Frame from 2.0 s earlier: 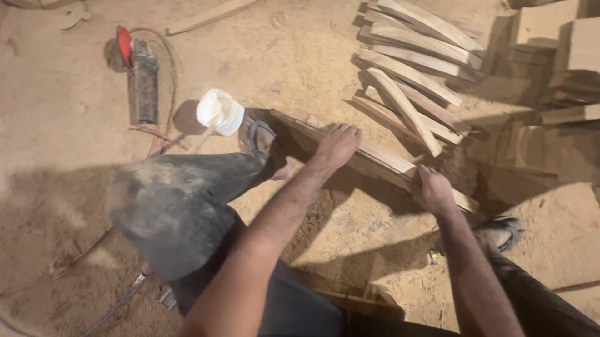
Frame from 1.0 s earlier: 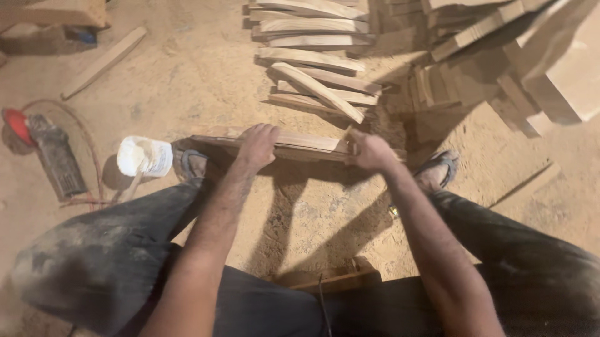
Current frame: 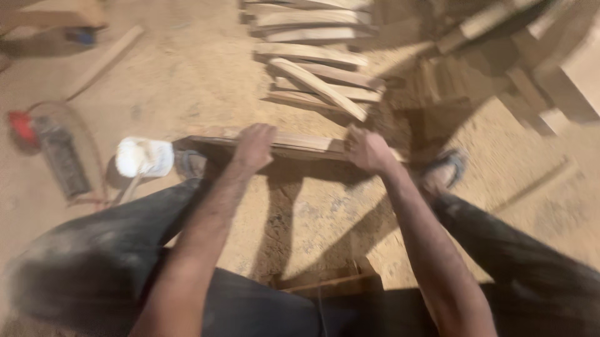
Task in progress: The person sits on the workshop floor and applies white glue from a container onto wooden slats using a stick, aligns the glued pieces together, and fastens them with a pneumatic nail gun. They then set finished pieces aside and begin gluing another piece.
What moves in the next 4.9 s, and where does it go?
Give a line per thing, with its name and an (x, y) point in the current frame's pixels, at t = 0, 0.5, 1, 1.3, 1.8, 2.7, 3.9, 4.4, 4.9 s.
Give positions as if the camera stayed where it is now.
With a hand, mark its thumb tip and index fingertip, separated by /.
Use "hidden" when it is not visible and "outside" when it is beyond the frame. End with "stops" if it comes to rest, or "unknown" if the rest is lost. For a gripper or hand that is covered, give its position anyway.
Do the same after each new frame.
curved wooden slat: (302, 141) (309, 133) (302, 134) (302, 131) (280, 131) (282, 130) (290, 186) (298, 194) (307, 202)
thick wooden board: (300, 148) (326, 142) (338, 140) (335, 137) (329, 139) (320, 134) stops
thin brown curved template board: (295, 154) (315, 152) (324, 153) (327, 150) (314, 148) (303, 180) (312, 181) stops
wooden glue stick: (132, 185) (132, 185) (132, 185) (132, 185) (132, 185) (132, 185) (132, 185) (143, 153) (174, 159)
white glue container: (144, 157) (144, 157) (144, 157) (144, 157) (144, 157) (144, 157) (144, 157) (133, 144) (156, 139)
left hand: (268, 152)/(275, 126) (288, 149)/(287, 124) (291, 142)/(292, 128) (288, 143)/(290, 127) (261, 144)/(252, 119) (273, 200)/(269, 180) (184, 171)/(165, 183) (146, 145)/(122, 147) (169, 143)/(157, 149)
right hand: (344, 152)/(349, 124) (338, 146)/(338, 131) (312, 137)/(312, 130) (315, 138)/(313, 141) (298, 138)/(303, 136) (291, 140)/(295, 129) (263, 166)/(266, 164) (158, 163)/(163, 167) (200, 153)/(209, 160)

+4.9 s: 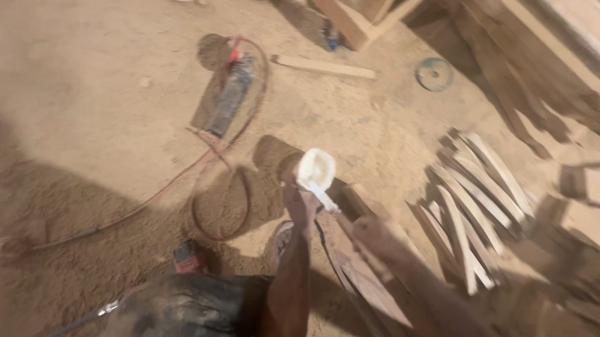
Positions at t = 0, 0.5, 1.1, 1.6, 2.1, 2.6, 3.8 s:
thick wooden board: (398, 239) (398, 239) (385, 268) (408, 286) (409, 283) (409, 281) (417, 293)
wooden glue stick: (343, 223) (357, 273) outside outside outside outside (426, 294)
white glue container: (316, 170) (309, 188) stops
left hand: (318, 178)/(301, 171) (298, 231)/(291, 219) (359, 234)/(369, 207) (388, 274)/(386, 247) (387, 271)/(389, 241) (389, 270)/(389, 240) (371, 242)/(379, 232)
right hand: (354, 227)/(351, 236) (367, 307)/(360, 313) outside outside outside outside (416, 328)/(420, 318)

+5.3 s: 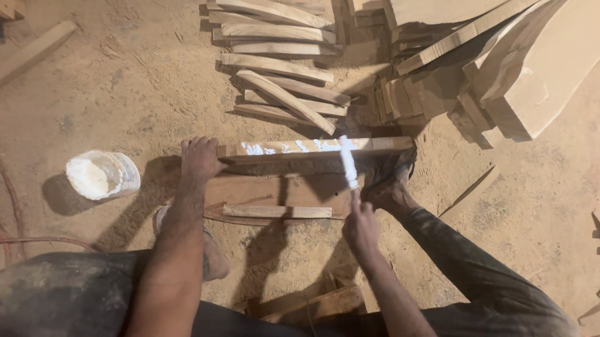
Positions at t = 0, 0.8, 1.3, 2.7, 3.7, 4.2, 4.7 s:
wooden glue stick: (351, 173) (359, 162) (318, 178) (265, 160) (304, 146) (349, 147) (362, 152)
left hand: (229, 167)/(216, 146) (226, 168)/(216, 147) (229, 165)/(219, 145) (222, 146)/(224, 137) (232, 160)/(222, 143) (226, 164)/(215, 151) (215, 170)/(207, 152)
right hand: (356, 210)/(358, 190) (350, 204)/(355, 182) (332, 211)/(329, 189) (275, 202)/(273, 179) (305, 176)/(308, 158) (340, 179)/(347, 161) (348, 186)/(361, 168)

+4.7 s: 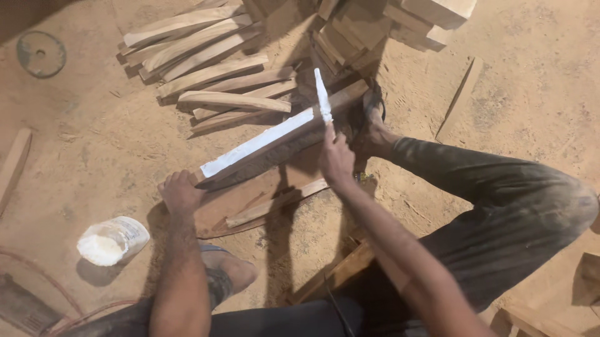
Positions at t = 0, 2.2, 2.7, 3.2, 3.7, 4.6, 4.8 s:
curved wooden slat: (278, 202) (278, 202) (278, 202) (278, 202) (267, 192) (268, 132) (269, 135)
thick wooden board: (274, 140) (268, 137) (258, 130) (255, 140) (265, 142) (272, 143) (276, 142)
wooden glue stick: (324, 107) (263, 128) (132, 199) (120, 218) stops
left hand: (208, 187)/(192, 174) (211, 163)/(200, 153) (189, 151)/(173, 132) (202, 181)/(168, 159) (187, 187)/(181, 182) (224, 168)/(206, 143) (229, 168)/(218, 153)
right hand: (329, 144)/(333, 122) (289, 158)/(290, 164) (124, 202)/(138, 186) (274, 168)/(276, 162) (290, 188)/(295, 186) (302, 121)/(292, 112) (299, 129)/(289, 114)

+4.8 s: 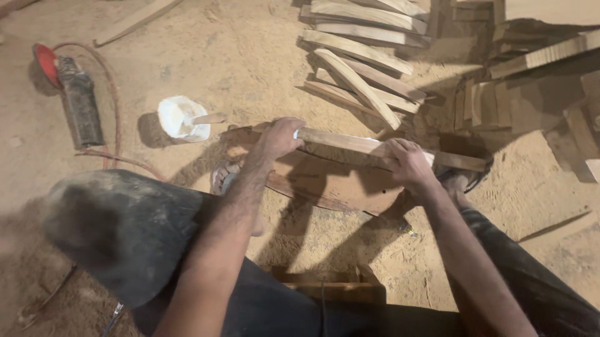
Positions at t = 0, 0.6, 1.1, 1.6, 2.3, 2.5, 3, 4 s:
left hand: (302, 145)/(303, 125) (290, 147)/(291, 129) (288, 147)/(289, 127) (290, 144)/(291, 125) (280, 202)/(273, 187) (294, 225)/(286, 214) (292, 206)/(285, 201) (301, 174)/(323, 170)
right hand: (386, 160)/(387, 141) (433, 168)/(440, 144) (410, 164)/(412, 156) (418, 160)/(414, 150) (495, 159)/(513, 144) (508, 176)/(520, 159) (503, 159)/(512, 141) (293, 161)/(286, 146)

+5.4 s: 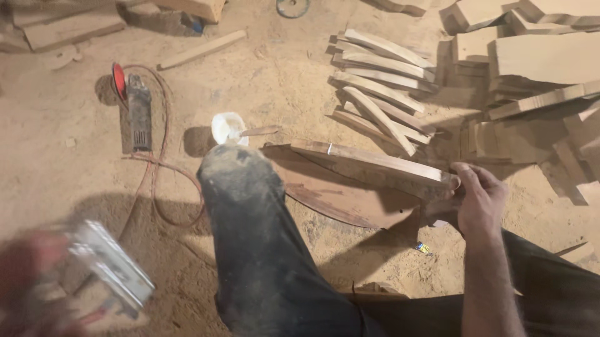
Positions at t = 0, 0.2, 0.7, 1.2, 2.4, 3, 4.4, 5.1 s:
curved wooden slat: (386, 161) (386, 161) (386, 161) (386, 161) (352, 161) (354, 160) (390, 164) (390, 164)
red pneumatic nail gun: (61, 271) (37, 271) (495, 135) (580, 180) (418, 168) (414, 167) (532, 204) (523, 219)
left hand: (84, 241)/(73, 233) (75, 219)/(59, 206) (458, 239)/(443, 206) outside (349, 169)/(352, 156) (352, 169)/(346, 168) (428, 234)/(431, 167) (421, 187)/(407, 162)
right hand: (461, 169)/(455, 168) (471, 176)/(462, 171) (537, 245)/(500, 201) (521, 194)/(532, 174) (405, 177)/(396, 160) (395, 175)/(394, 163) (528, 222)/(517, 224) (528, 243)/(500, 226)

